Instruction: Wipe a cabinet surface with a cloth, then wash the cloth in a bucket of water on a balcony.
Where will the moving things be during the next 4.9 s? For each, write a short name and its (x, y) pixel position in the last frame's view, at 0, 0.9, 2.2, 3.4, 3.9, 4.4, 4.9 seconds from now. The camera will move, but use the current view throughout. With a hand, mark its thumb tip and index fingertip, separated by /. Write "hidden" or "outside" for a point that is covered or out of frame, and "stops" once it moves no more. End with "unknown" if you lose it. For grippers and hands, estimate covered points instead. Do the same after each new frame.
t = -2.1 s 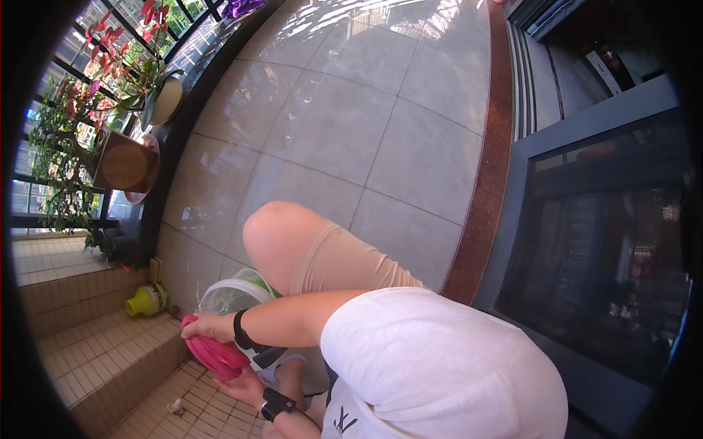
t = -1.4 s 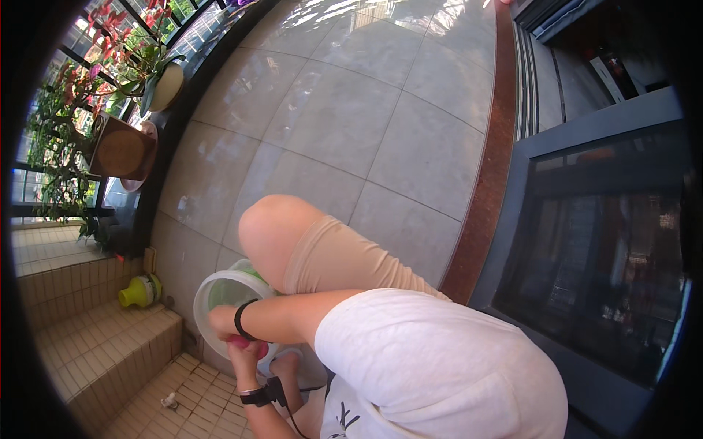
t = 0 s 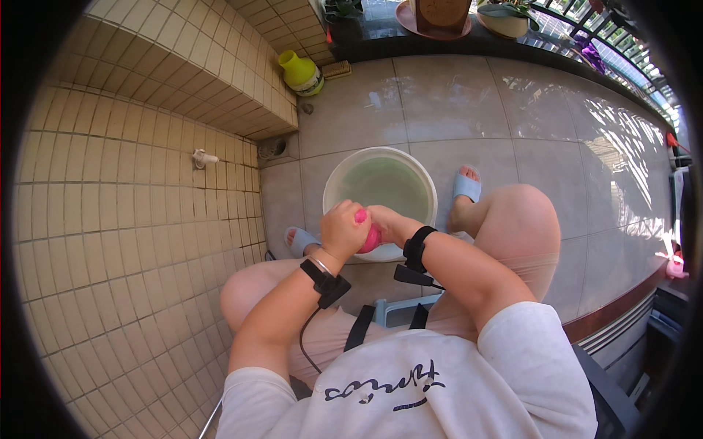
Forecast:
pink cloth: (368, 233) (229, 228) (321, 186) (353, 215) (353, 224) (340, 217) (334, 221)
white and green plastic bucket: (380, 198) (380, 184) (560, 315) (511, 348) (513, 341) (522, 354) (538, 344)
left hand: (368, 212)/(361, 213) (209, 184)/(205, 187) (279, 125)/(272, 127) (296, 149)/(288, 151) (296, 165)/(289, 168) (287, 164)/(280, 167) (283, 171)/(276, 175)
right hand: (353, 212)/(345, 217) (385, 241)/(386, 234) (554, 324)/(565, 312) (529, 353)/(538, 341) (536, 335)/(540, 323) (546, 344)/(551, 333) (552, 320)/(553, 313)

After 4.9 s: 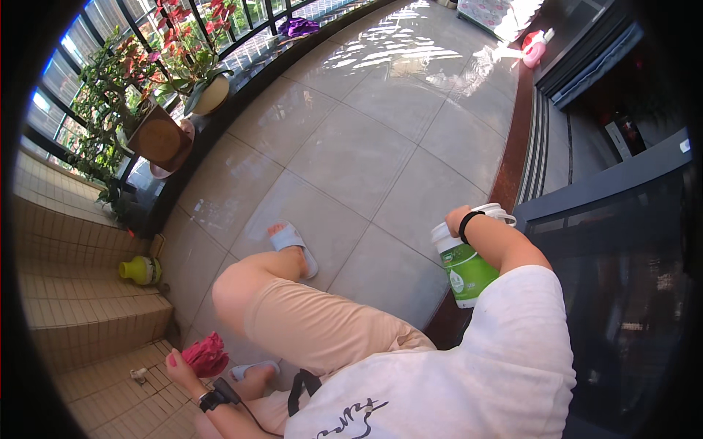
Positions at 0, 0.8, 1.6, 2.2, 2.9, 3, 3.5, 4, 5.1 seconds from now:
pink cloth: (204, 356) (188, 354) (139, 411) (153, 373) (171, 344) hidden hidden hidden (179, 341)
white and green plastic bucket: (470, 258) (469, 207) (167, 254) (179, 345) (183, 352) stops
left hand: (172, 348)/(175, 352) (163, 348)/(167, 350) (135, 411)/(139, 406) (150, 381)/(153, 376) (133, 363)/(143, 370) (124, 367)/(133, 370) (129, 360)/(133, 365) (132, 365)/(136, 369) (189, 342)/(187, 337)
right hand: (457, 231)/(455, 225) (423, 217)/(424, 215) (173, 261)/(169, 268) (200, 354)/(195, 357) (180, 317)/(178, 312) (178, 318)/(177, 313) (185, 310)/(181, 307) (185, 319)/(184, 315) (189, 291)/(189, 282)

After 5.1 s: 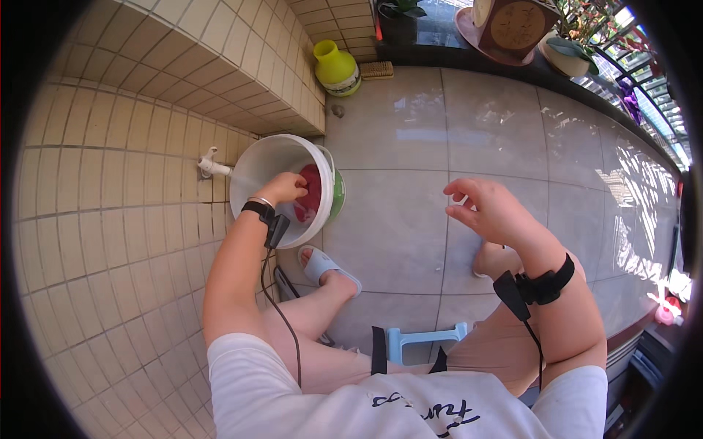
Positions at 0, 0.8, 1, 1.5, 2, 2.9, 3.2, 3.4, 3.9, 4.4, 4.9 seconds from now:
pink cloth: (309, 193) (304, 209) (302, 214) (399, 385) outside (289, 253) (243, 250) (258, 253) (253, 263) (246, 211) (253, 219)
left hand: (302, 190)/(302, 182) (296, 219)/(296, 217) (286, 225)/(286, 213) (167, 192)/(170, 181) (180, 235)/(180, 221) (290, 230)/(280, 211) (224, 214)/(215, 198) (247, 222)/(220, 183) (250, 196)/(265, 174) (228, 218)/(228, 203) (232, 226)/(230, 212)
right hand: (448, 210)/(448, 194) (460, 202)/(461, 186) (444, 202)/(446, 185) (389, 225)/(387, 202) (320, 258)/(313, 206) (293, 189)/(282, 200) (302, 224)/(321, 211) (295, 228)/(294, 207) (261, 192)/(259, 180) (349, 145)/(346, 131) (379, 84)/(375, 68)

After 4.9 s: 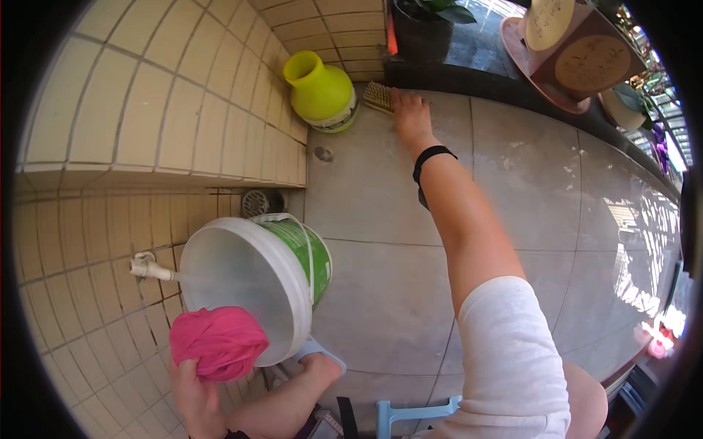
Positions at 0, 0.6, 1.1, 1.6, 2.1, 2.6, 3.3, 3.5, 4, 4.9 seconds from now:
pink cloth: (219, 341) (234, 349) (236, 369) (239, 358) (237, 351) (220, 356) (231, 363) (226, 375) (214, 384) (198, 403)
yellow scrub brush: (383, 99) (444, 196) (456, 224) (420, 254) (441, 267) (484, 236) (441, 379) (468, 288) (396, 376) (399, 380)
left hand: (193, 352)/(189, 326) (200, 362)/(197, 333) (207, 378)/(205, 350) (201, 367)/(202, 343) (201, 363)/(203, 338) (188, 379)/(183, 350) (208, 390)/(196, 358) (205, 400)/(193, 376) (180, 396)/(175, 373) (190, 425)/(169, 399)
right hand: (398, 113)/(395, 89) (460, 200)/(451, 205) (462, 215)/(472, 200) (415, 268)/(432, 233) (442, 278)/(452, 249) (476, 250)/(492, 220) (453, 383)/(430, 382) (467, 296)/(481, 268) (413, 380)/(390, 375) (413, 376)/(388, 375)

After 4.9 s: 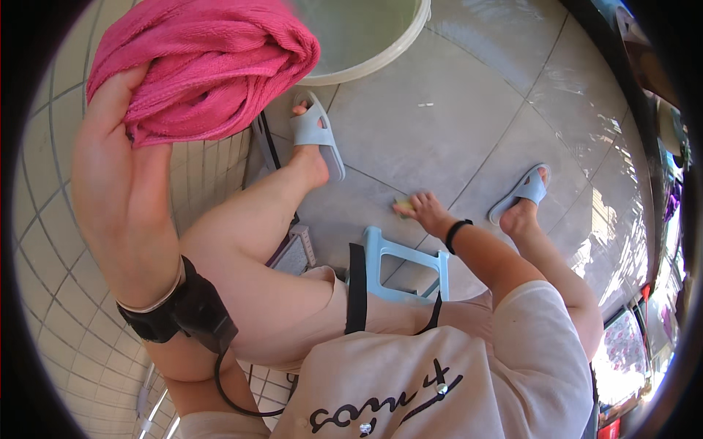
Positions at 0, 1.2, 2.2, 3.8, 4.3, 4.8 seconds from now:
pink cloth: (203, 68) (261, 41) (253, 9) outside (217, 12) (258, 6)
yellow scrub brush: (404, 206) (470, 108) (468, 51) outside stops
left hand: (153, 126)/(144, 62) (198, 79)/(204, 16) outside outside outside outside
right hand: (417, 209)/(392, 198) (456, 147)/(440, 127) (461, 44)/(484, 39) (608, 140)/(587, 97) (642, 149)/(624, 105) (591, 73)/(571, 40)

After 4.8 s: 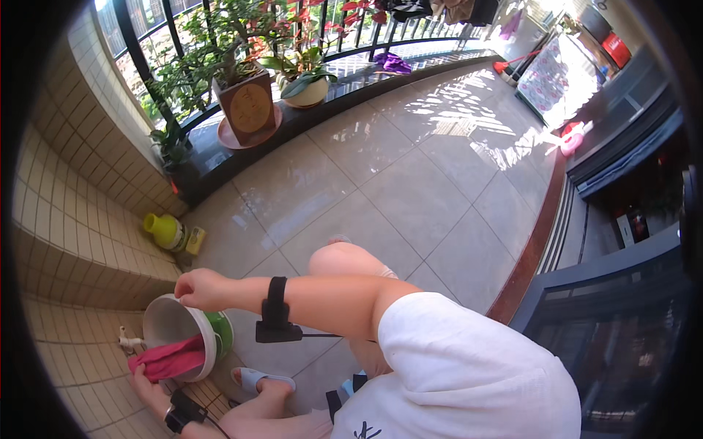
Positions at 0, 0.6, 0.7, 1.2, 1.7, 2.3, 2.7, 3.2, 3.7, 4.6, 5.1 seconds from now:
pink cloth: (170, 359) (172, 351) (172, 350) (168, 347) (166, 347) (167, 346) (175, 330) (175, 332) (144, 345) (217, 338) (187, 340)
left hand: (140, 364)/(136, 357) (132, 346)/(138, 342) (131, 344)/(137, 340) (134, 343)/(138, 339) (137, 341)/(140, 333) (133, 345)/(138, 336) (149, 329)/(149, 330) (147, 334)/(151, 338) (129, 364)/(123, 364) (212, 328)/(208, 319) (190, 353)/(187, 349)
right hand: (184, 301)/(181, 297) (182, 295)/(179, 291) (183, 295)/(180, 291) (185, 291)/(181, 290) (183, 293)/(179, 291) (184, 295)/(179, 291) (197, 292)/(195, 286) (178, 324)/(180, 320) (152, 320)/(136, 296) (250, 274)/(248, 269) (215, 324)/(204, 303)

